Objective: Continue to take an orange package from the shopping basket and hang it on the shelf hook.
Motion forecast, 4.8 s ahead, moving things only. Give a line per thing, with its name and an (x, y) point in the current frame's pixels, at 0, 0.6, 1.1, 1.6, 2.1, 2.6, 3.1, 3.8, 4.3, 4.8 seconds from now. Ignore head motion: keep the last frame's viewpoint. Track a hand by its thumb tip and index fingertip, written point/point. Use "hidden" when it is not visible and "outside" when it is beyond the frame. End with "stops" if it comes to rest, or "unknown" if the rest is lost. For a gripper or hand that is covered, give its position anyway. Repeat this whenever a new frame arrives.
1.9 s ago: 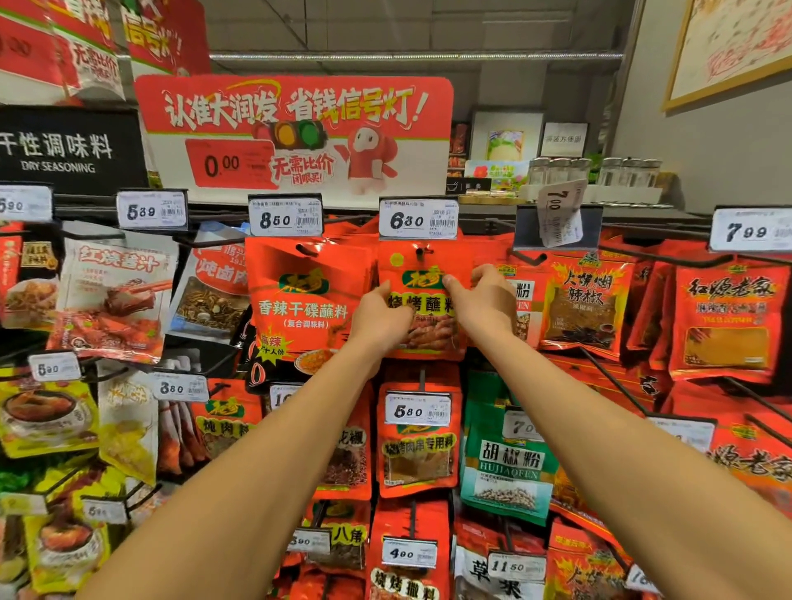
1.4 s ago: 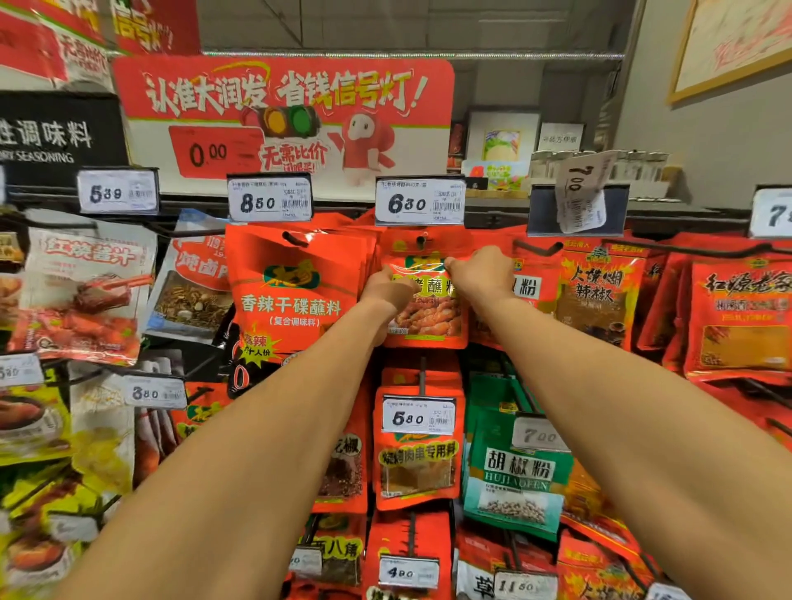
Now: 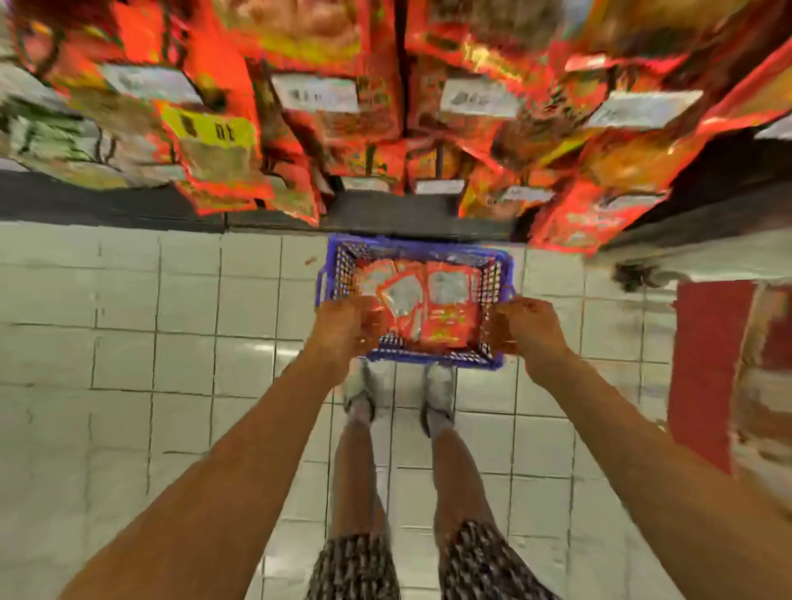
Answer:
orange barbecue seasoning packet: hidden (441, 326) (424, 328) (419, 340) (411, 306) (472, 275) hidden hidden hidden hidden
orange barbecue seasoning packet: (450, 294) (450, 294) (442, 299) (413, 318) (400, 329) (370, 283) outside hidden hidden hidden
right hand: (498, 314)/(493, 318) (453, 320)/(459, 324) (445, 326)/(452, 323) (431, 327)/(427, 327) (423, 289)/(435, 290) (486, 256)/(484, 233) unknown

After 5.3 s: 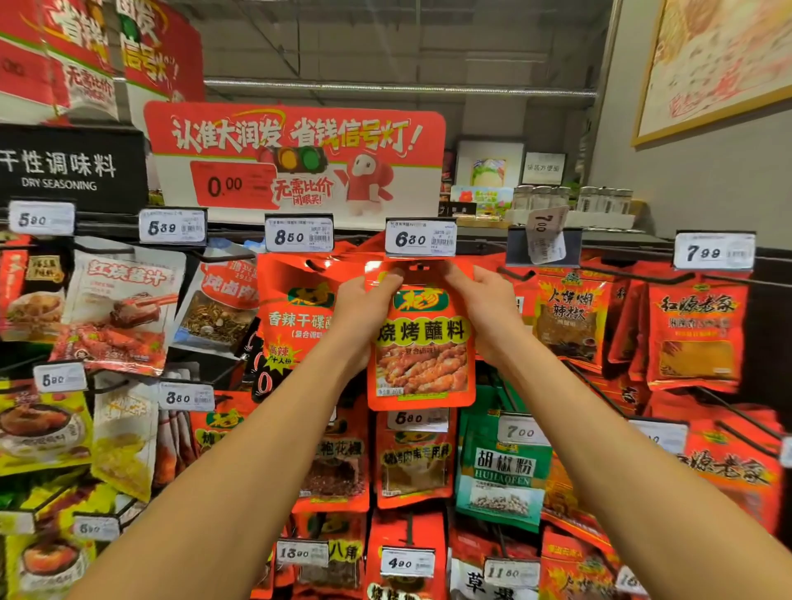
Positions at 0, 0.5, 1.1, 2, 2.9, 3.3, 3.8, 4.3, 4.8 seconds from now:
orange barbecue seasoning packet: (421, 334) (427, 317) (421, 308) stops
left hand: (401, 275)/(402, 284) (388, 298)/(386, 294) (390, 329)/(402, 331) outside outside outside outside outside outside
right hand: (439, 264)/(436, 276) (441, 260)/(445, 282) (485, 317)/(479, 322) outside outside outside outside outside outside

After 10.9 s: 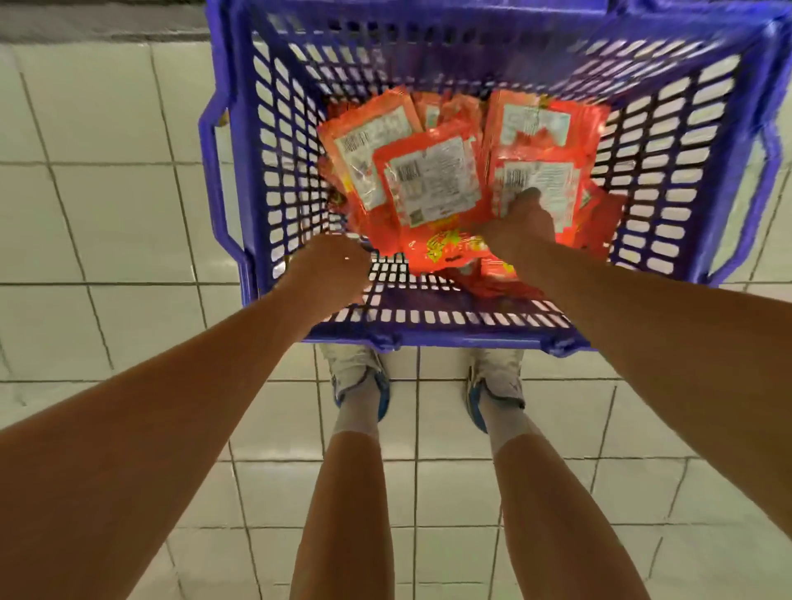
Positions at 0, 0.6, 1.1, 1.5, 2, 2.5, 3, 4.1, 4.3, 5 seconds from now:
orange barbecue seasoning packet: (436, 194) (430, 195) (437, 239) (406, 202) (405, 202) (438, 176) hidden hidden hidden hidden
orange barbecue seasoning packet: (538, 200) (538, 200) (538, 200) (527, 200) (534, 179) (603, 179) hidden hidden hidden hidden
left hand: (365, 262)/(373, 271) (354, 270)/(368, 281) (381, 245)/(407, 213) (376, 239)/(362, 262) (369, 241)/(374, 255) (488, 195)/(480, 179) unknown
right hand: (474, 225)/(493, 223) (469, 232)/(491, 221) (502, 221)/(489, 251) (545, 272)/(549, 193) (542, 226)/(544, 217) (734, 32)/(690, 86) unknown

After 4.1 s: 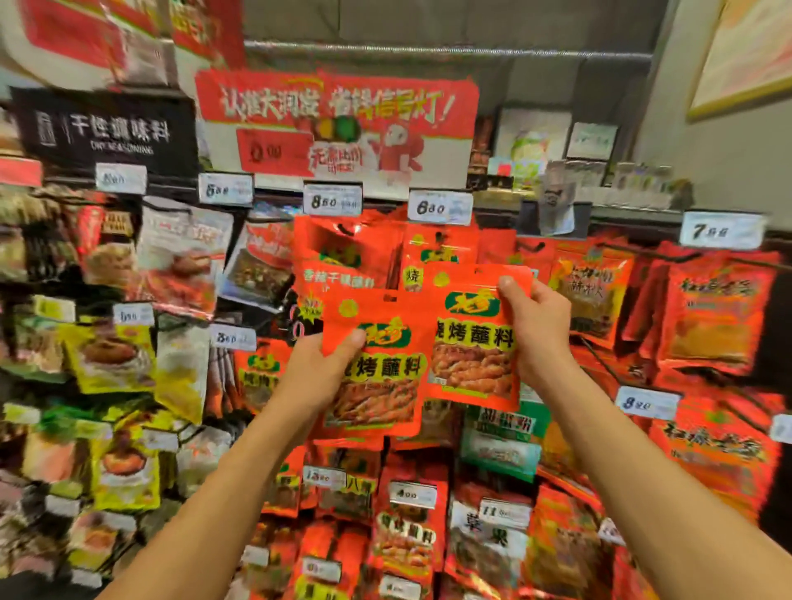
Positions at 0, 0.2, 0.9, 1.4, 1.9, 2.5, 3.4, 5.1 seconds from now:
orange barbecue seasoning packet: (375, 364) (386, 343) (384, 322) (414, 301) (436, 288) (438, 282) (456, 267) (456, 267)
orange barbecue seasoning packet: (478, 335) (451, 306) (437, 288) (438, 235) hidden hidden hidden hidden
left hand: (362, 330)/(373, 336) (374, 307)/(379, 314) (377, 291)/(388, 295) (402, 272)/(410, 275) (413, 239)/(423, 248) (408, 260)/(411, 264) (423, 348)/(434, 352) outside
right hand: (499, 276)/(492, 295) (472, 242)/(469, 271) (466, 240)/(464, 265) (486, 231)/(485, 241) (461, 232)/(463, 241) (463, 233)/(463, 248) (528, 373)/(524, 384) outside

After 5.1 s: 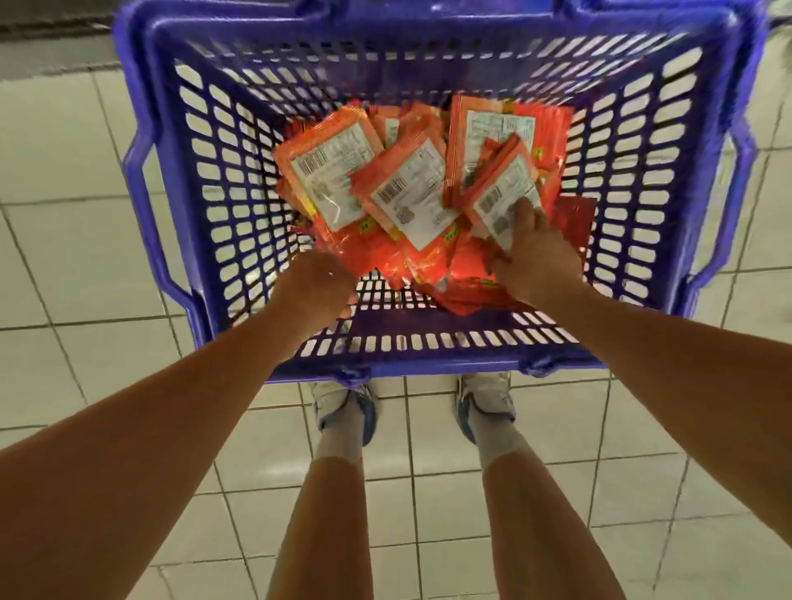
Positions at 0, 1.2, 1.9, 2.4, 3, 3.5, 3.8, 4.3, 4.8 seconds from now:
orange Sichuan pepper powder packet: (505, 198) (385, 226) hidden hidden hidden hidden hidden hidden hidden
left hand: (343, 278)/(352, 278) (350, 230)/(369, 217) unknown
right hand: (490, 256)/(525, 203) (500, 247)/(506, 226) unknown

